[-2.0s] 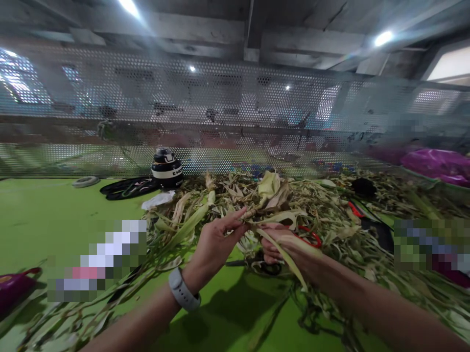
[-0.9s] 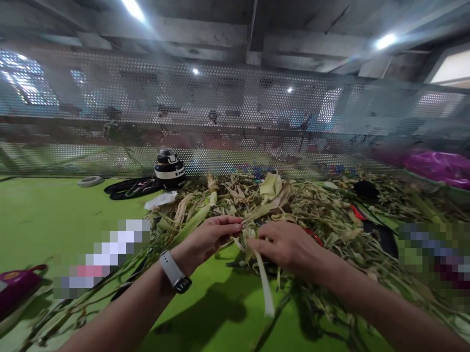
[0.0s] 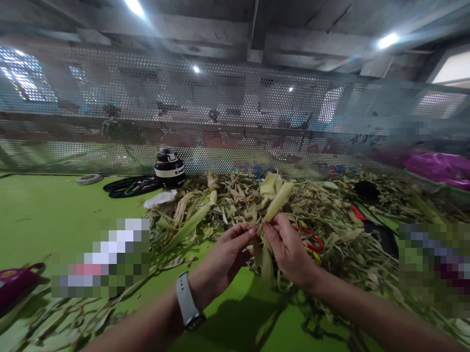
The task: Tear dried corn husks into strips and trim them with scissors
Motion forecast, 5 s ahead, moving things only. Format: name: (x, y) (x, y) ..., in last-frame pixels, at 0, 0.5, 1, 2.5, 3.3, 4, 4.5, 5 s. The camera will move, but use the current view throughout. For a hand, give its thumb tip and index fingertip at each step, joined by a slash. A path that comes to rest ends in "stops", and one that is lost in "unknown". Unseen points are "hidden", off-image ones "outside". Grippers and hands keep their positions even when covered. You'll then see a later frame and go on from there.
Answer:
pale green corn husk strips: (264, 233) (262, 227) (254, 233) (253, 243) (259, 244) (258, 245) (261, 258) (263, 257)
left hand: (257, 232)/(255, 232) (257, 231)/(254, 235) (245, 219)/(239, 235) (247, 223)/(234, 241) (260, 243)/(249, 256) (262, 237)/(248, 253) (259, 248)/(251, 262) (259, 246)/(252, 258)
right hand: (265, 226)/(262, 225) (263, 222)/(262, 224) (262, 223)/(260, 222) (262, 261)/(254, 256) (261, 227)/(264, 230) (260, 235)/(262, 240) (260, 244)/(261, 248) (260, 240)/(260, 245)

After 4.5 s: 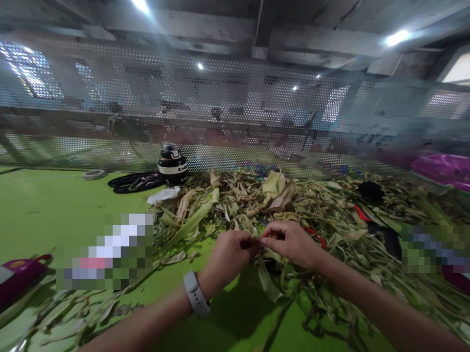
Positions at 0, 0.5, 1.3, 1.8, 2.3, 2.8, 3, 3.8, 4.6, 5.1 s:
pale green corn husk strips: (263, 256) (265, 255) (264, 253) (264, 240) (265, 244) (264, 242) (265, 244) (269, 265) (270, 281) (276, 262)
left hand: (261, 246)/(253, 259) (260, 244)/(253, 255) (258, 245)/(261, 247) (260, 235)/(253, 225) (257, 241)/(263, 227) (261, 242)/(257, 226) (264, 243)/(259, 235) (274, 255)/(269, 256) (276, 282)/(267, 291) (279, 277)/(285, 291)
right hand: (262, 242)/(263, 246) (262, 238)/(262, 243) (265, 244)/(263, 230) (264, 230)/(264, 230) (267, 235)/(264, 236) (262, 236)/(265, 224) (263, 237)/(263, 231) (265, 241)/(270, 243) (262, 249)/(269, 251) (276, 217)/(280, 221)

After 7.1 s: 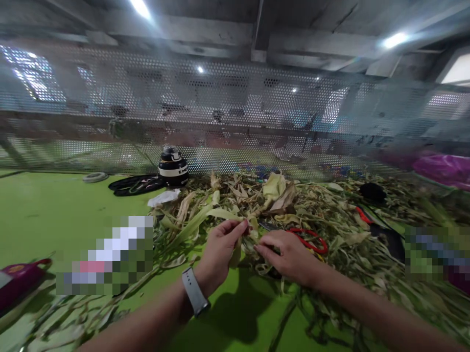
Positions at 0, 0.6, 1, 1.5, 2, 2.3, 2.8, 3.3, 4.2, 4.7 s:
pale green corn husk strips: (242, 235) (266, 249) (265, 242) (259, 235) (258, 234) (262, 239) (264, 243) (264, 243) (250, 240) (247, 239)
left hand: (250, 222)/(250, 228) (281, 257)/(276, 274) (276, 253)/(274, 258) (261, 236)/(257, 226) (260, 236)/(263, 242) (269, 243)/(266, 252) (274, 254)/(272, 261) (272, 249)/(271, 263) (256, 232)/(259, 236) (256, 231)/(255, 228)
right hand: (258, 249)/(261, 257) (261, 234)/(264, 240) (262, 228)/(263, 234) (261, 245)/(267, 247) (264, 237)/(270, 242) (264, 229)/(268, 237) (263, 227)/(267, 236) (265, 225)/(279, 241) (256, 261)/(263, 272) (257, 244)/(264, 250)

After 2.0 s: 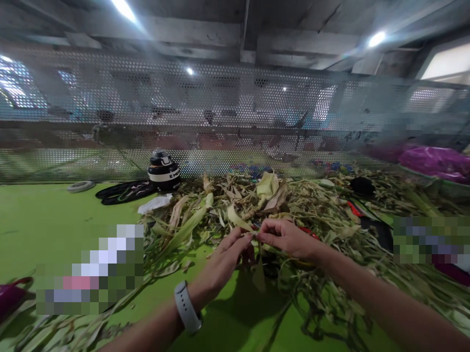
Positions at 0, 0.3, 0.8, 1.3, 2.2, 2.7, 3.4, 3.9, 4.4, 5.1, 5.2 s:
pale green corn husk strips: (251, 235) (255, 239) (258, 243) (257, 243) (243, 241) (241, 241) (241, 237) (245, 237) (251, 243) (246, 246) (247, 246)
left hand: (253, 236)/(256, 242) (262, 243)/(259, 252) (268, 254)/(265, 261) (266, 249)/(265, 263) (249, 233)/(253, 237) (249, 232)/(248, 228) (253, 235)/(252, 234) (257, 241)/(257, 244) (268, 260)/(266, 269) (251, 233)/(259, 246) (253, 234)/(256, 248)
right hand: (257, 237)/(264, 241) (257, 229)/(262, 237) (256, 228)/(260, 236) (258, 225)/(273, 240) (250, 262)/(258, 273) (250, 245)/(258, 250) (253, 250)/(257, 256) (257, 238)/(264, 243) (252, 236)/(255, 241) (260, 235)/(264, 242) (262, 243)/(266, 245)

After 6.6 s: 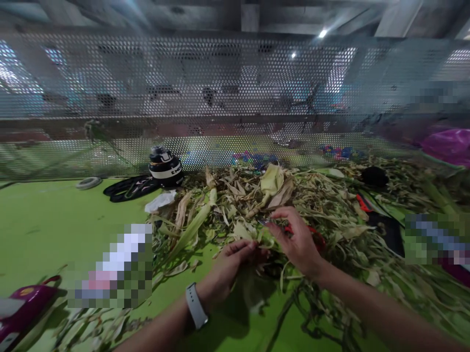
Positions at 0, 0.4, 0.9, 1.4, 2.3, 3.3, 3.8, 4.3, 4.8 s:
pale green corn husk strips: (251, 244) (246, 245) (247, 251) (250, 247) (245, 245) (251, 234) (243, 239) (249, 245) (245, 245)
left hand: (258, 245)/(261, 248) (251, 239)/(256, 238) (249, 237)/(253, 239) (257, 244)/(257, 249) (250, 237)/(250, 234) (252, 240)/(254, 239) (249, 244)/(248, 239) (249, 239)/(252, 237) (249, 241)/(247, 246)
right hand: (269, 226)/(269, 225) (253, 258)/(256, 264) (254, 262)/(260, 268) (255, 240)/(262, 244) (253, 263)/(256, 267) (264, 237)/(266, 243) (257, 262)/(247, 261) (264, 244)/(263, 246) (259, 263)/(248, 259)

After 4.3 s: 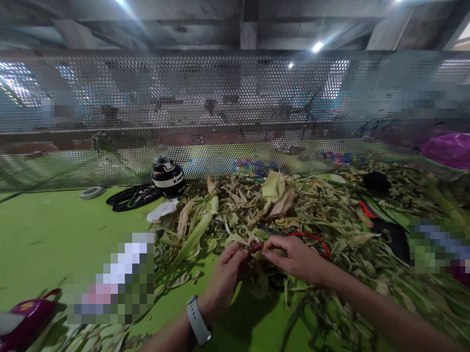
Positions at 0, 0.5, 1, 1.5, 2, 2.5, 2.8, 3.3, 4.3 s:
pale green corn husk strips: (251, 254) (248, 255) (260, 254) (263, 248) (253, 241) (249, 244) (258, 249) (262, 250) (273, 271)
left hand: (252, 249)/(254, 247) (251, 251)/(249, 255) (252, 262)/(256, 269) (261, 257)/(259, 257) (248, 242)/(247, 242) (244, 238)/(239, 234) (255, 250)/(253, 245) (256, 255)/(255, 248) (270, 284)/(265, 276)
right hand: (267, 254)/(265, 256) (262, 274)/(250, 269) (263, 256)/(265, 256) (259, 249)/(266, 252) (256, 250)/(256, 254) (258, 278)/(259, 279) (270, 261)/(268, 261) (269, 232)/(274, 236) (262, 231)/(265, 235)

